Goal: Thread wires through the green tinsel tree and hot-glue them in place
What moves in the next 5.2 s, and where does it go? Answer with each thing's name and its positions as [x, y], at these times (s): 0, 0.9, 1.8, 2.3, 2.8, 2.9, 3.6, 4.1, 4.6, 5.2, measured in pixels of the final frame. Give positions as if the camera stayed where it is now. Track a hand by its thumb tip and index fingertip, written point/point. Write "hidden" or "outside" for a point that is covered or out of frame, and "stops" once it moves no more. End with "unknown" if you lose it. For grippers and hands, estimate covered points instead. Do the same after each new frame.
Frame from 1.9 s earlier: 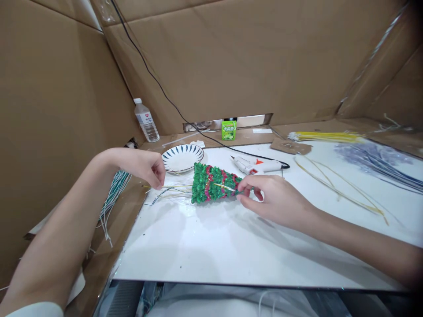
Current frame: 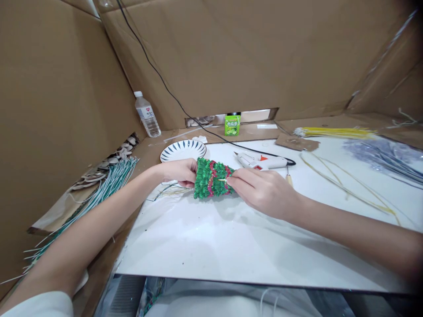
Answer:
right hand: [239, 183]/[236, 184] [235, 181]/[232, 185] [234, 182]/[235, 186] [233, 183]/[231, 187] [230, 182]/[225, 182] [229, 181]/[224, 182] [246, 173]/[243, 174] [288, 164]/[283, 161] [275, 169]/[260, 160] [283, 155]/[271, 149]

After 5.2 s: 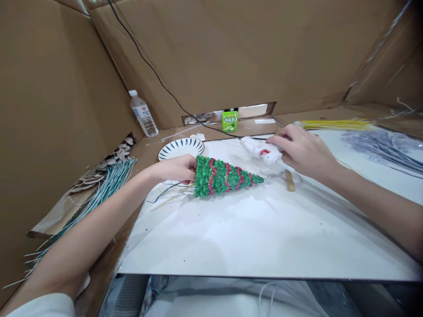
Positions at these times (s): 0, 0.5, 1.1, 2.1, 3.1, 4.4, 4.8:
white hot glue gun: [263, 151] [286, 188] [275, 200] [270, 199] stops
left hand: [195, 183]/[195, 181] [193, 183]/[193, 182] [193, 183]/[195, 188] [193, 183]/[202, 191] [194, 183]/[202, 190] [195, 185]/[193, 187] [196, 185]/[194, 188]
right hand: [281, 150]/[269, 144] [282, 164]/[286, 162] [279, 170]/[276, 171] [277, 169]/[274, 173] [276, 169]/[275, 173] [271, 174]/[275, 172] [272, 174]/[276, 173]

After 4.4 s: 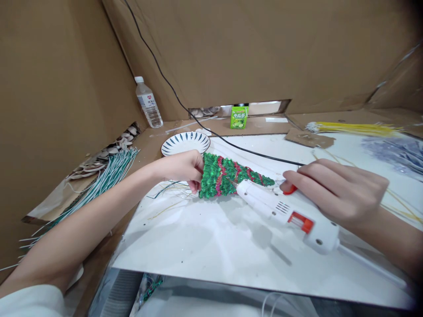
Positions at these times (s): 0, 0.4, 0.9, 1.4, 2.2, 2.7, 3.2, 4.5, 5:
white hot glue gun: [292, 214] [292, 214] [293, 214] [294, 213] [293, 210] [293, 210] [292, 211] [308, 201] [294, 153]
left hand: [199, 183]/[196, 185] [200, 183]/[198, 186] [200, 183]/[196, 186] [198, 183]/[203, 188] [203, 186]/[211, 188] [206, 186]/[214, 186] unknown
right hand: [285, 178]/[291, 177] [286, 178]/[292, 178] [287, 177]/[292, 177] [286, 178]/[293, 176] [287, 175]/[292, 175] [292, 173]/[293, 174] [291, 174]/[293, 175] [299, 174]/[296, 173] [305, 156]/[303, 143]

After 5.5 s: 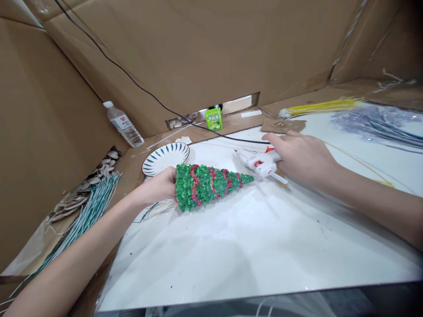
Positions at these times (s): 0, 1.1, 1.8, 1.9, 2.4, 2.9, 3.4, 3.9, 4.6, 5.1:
white hot glue gun: [260, 163] [253, 151] [242, 148] stops
left hand: [190, 195]/[201, 189] [191, 196]/[201, 192] [197, 192]/[204, 187] [198, 191]/[205, 183] [197, 189]/[204, 186] [197, 189]/[204, 186] [198, 189]/[205, 182] [198, 189]/[205, 182] [197, 191]/[207, 179] [192, 193]/[201, 189]
right hand: [281, 156]/[267, 139] [271, 148]/[267, 145] [230, 202]/[209, 185] [229, 202]/[208, 185] [227, 202]/[206, 186] [227, 201]/[207, 186] [227, 200]/[207, 182] [227, 204]/[207, 184] [228, 205]/[206, 187] [228, 205]/[208, 183]

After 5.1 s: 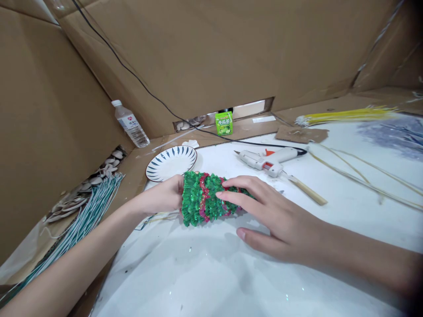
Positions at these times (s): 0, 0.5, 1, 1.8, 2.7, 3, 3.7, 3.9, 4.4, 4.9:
left hand: [200, 207]/[210, 203] [199, 208]/[202, 206] [198, 207]/[203, 200] [201, 211]/[211, 195] [202, 211]/[212, 193] [202, 211]/[212, 191] [204, 210]/[214, 192] [204, 210]/[212, 195] [206, 210]/[214, 193] [203, 210]/[209, 195]
right hand: [244, 229]/[221, 198] [243, 229]/[221, 198] [262, 194]/[245, 162] [305, 147]/[296, 140] [302, 148]/[293, 141] [302, 148]/[293, 141] [302, 148]/[293, 143] [303, 150]/[293, 146] [299, 174]/[303, 173] [301, 186]/[305, 185]

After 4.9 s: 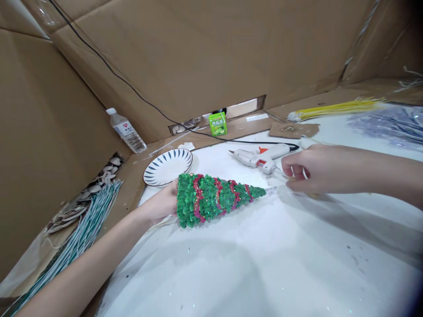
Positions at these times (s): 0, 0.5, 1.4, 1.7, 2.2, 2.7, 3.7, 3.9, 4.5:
wooden-handled awl: [309, 193] [298, 180] [323, 178] [274, 135] [198, 151] [193, 161] [195, 156] stops
left hand: [199, 210]/[204, 195] [199, 210]/[204, 194] [202, 209]/[208, 189] [199, 208]/[206, 191] [197, 205]/[197, 203] [201, 201]/[203, 199] [199, 205]/[200, 201] stops
right hand: [294, 181]/[297, 180] [303, 182]/[302, 181] [316, 170]/[298, 171] [261, 159]/[263, 163] [185, 167]/[206, 178] [181, 180]/[208, 186] [184, 178]/[202, 183] [183, 181]/[206, 184] [183, 179]/[208, 183]

